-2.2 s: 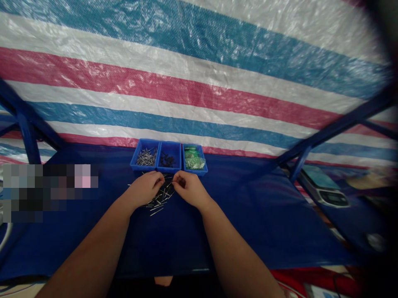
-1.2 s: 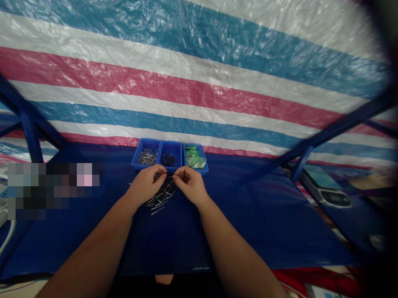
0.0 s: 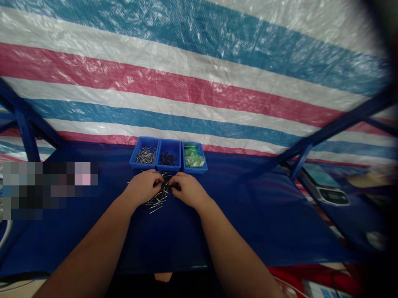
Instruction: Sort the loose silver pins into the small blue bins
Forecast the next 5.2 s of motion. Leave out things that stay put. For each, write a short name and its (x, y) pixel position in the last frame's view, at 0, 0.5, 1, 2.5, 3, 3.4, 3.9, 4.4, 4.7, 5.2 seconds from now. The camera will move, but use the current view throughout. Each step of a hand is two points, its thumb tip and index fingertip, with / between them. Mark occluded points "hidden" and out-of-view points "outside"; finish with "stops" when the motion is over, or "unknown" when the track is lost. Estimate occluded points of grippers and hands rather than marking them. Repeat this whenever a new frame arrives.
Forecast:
small black pin: hidden hidden hidden hidden hidden hidden (168, 182) (173, 173) hidden hidden
left hand: (160, 184)/(164, 183) (158, 185)/(161, 183) (158, 184)/(160, 182) (154, 184)/(158, 182) (158, 182)/(159, 184) (159, 182)/(159, 184) (164, 185)/(165, 186) (165, 182)/(166, 183) (165, 180)/(165, 182) (166, 176)/(167, 176)
right hand: (175, 188)/(169, 186) (177, 185)/(172, 184) (171, 171)/(168, 164) (170, 182)/(167, 176) (170, 188)/(165, 186) (170, 188)/(166, 185) (172, 184)/(168, 183) (174, 172)/(176, 172) (171, 171)/(174, 161) (170, 176)/(169, 169)

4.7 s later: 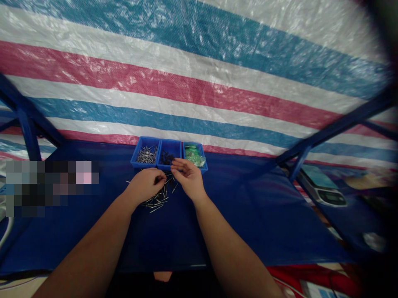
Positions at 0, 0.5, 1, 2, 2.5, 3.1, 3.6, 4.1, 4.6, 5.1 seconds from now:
left hand: (165, 179)/(165, 181) (166, 175)/(167, 175) (162, 175)/(162, 174) (160, 186)/(159, 185) (160, 181)/(160, 183) (162, 177)/(161, 180) (160, 180)/(160, 178) (159, 180)/(164, 175) (156, 181)/(160, 179) (156, 182)/(158, 181)
right hand: (172, 171)/(175, 161) (171, 175)/(170, 169) (172, 173)/(171, 170) (173, 185)/(172, 184) (174, 183)/(172, 185) (172, 168)/(173, 168) (172, 179)/(169, 176) (169, 182)/(165, 180) (172, 175)/(171, 174) (171, 172)/(167, 168)

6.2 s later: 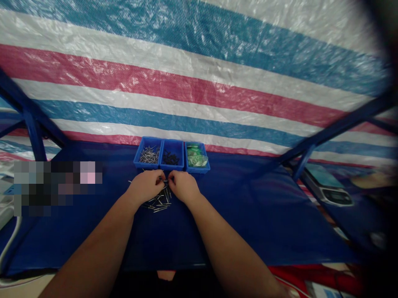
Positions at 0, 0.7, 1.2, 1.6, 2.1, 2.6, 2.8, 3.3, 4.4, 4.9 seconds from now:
small black pin: hidden hidden hidden hidden hidden (165, 173) (162, 161) hidden hidden hidden
left hand: (161, 182)/(164, 181) (162, 182)/(166, 180) (160, 182)/(164, 180) (160, 180)/(162, 177) (160, 180)/(161, 180) (164, 176)/(166, 175) (161, 161)/(160, 159) (165, 169)/(169, 164) (152, 181)/(154, 181) (147, 186)/(149, 184)
right hand: (171, 179)/(170, 179) (169, 181)/(167, 180) (172, 178)/(169, 175) (176, 177)/(172, 176) (183, 179)/(179, 177) (181, 181)/(180, 181) (181, 181)/(181, 180) (180, 180)/(180, 180) (171, 177)/(165, 174) (170, 179)/(166, 178)

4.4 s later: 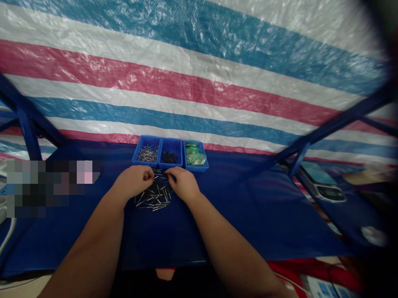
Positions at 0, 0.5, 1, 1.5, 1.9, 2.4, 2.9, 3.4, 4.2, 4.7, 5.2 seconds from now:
left hand: (151, 180)/(152, 179) (146, 185)/(148, 183) (148, 183)/(148, 184) (144, 178)/(144, 179) (152, 184)/(155, 182) (156, 184)/(158, 185) (157, 177)/(157, 179) (158, 180)/(158, 180) (160, 176)/(159, 177) (157, 185)/(161, 184) (158, 189)/(161, 186)
right hand: (170, 175)/(164, 173) (169, 178)/(165, 177) (175, 163)/(170, 160) (171, 182)/(165, 182) (178, 187)/(175, 186) (173, 187)/(171, 185) (174, 183)/(171, 183) (174, 168)/(172, 161) (174, 169)/(174, 159) (175, 183)/(175, 182) (174, 186)/(172, 182)

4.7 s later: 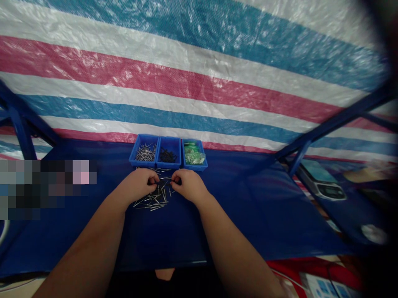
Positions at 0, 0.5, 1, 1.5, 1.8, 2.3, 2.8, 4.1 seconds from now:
left hand: (155, 185)/(159, 183) (156, 189)/(160, 186) (157, 182)/(158, 184) (157, 179)/(159, 181) (161, 178)/(163, 178) (157, 181)/(156, 180) (158, 183)/(162, 182) (159, 175)/(159, 177)
right hand: (174, 183)/(173, 182) (173, 185)/(170, 181) (174, 179)/(173, 180) (170, 171)/(172, 157) (167, 179)/(165, 175) (170, 173)/(171, 157) (175, 184)/(171, 183) (178, 160)/(176, 158)

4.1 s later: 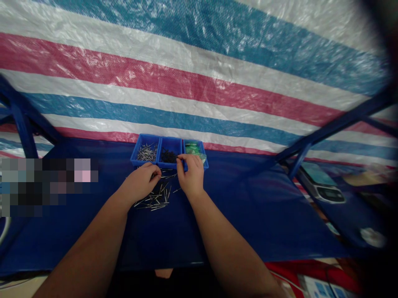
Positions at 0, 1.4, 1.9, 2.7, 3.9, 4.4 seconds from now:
left hand: (160, 175)/(160, 178) (154, 179)/(155, 177) (153, 180)/(157, 178) (157, 176)/(158, 178) (165, 178)/(164, 171) (154, 180)/(156, 178)
right hand: (179, 161)/(177, 158) (177, 169)/(174, 161) (170, 184)/(165, 181) (173, 174)/(172, 175) (170, 176)/(170, 176) (169, 177)/(166, 174)

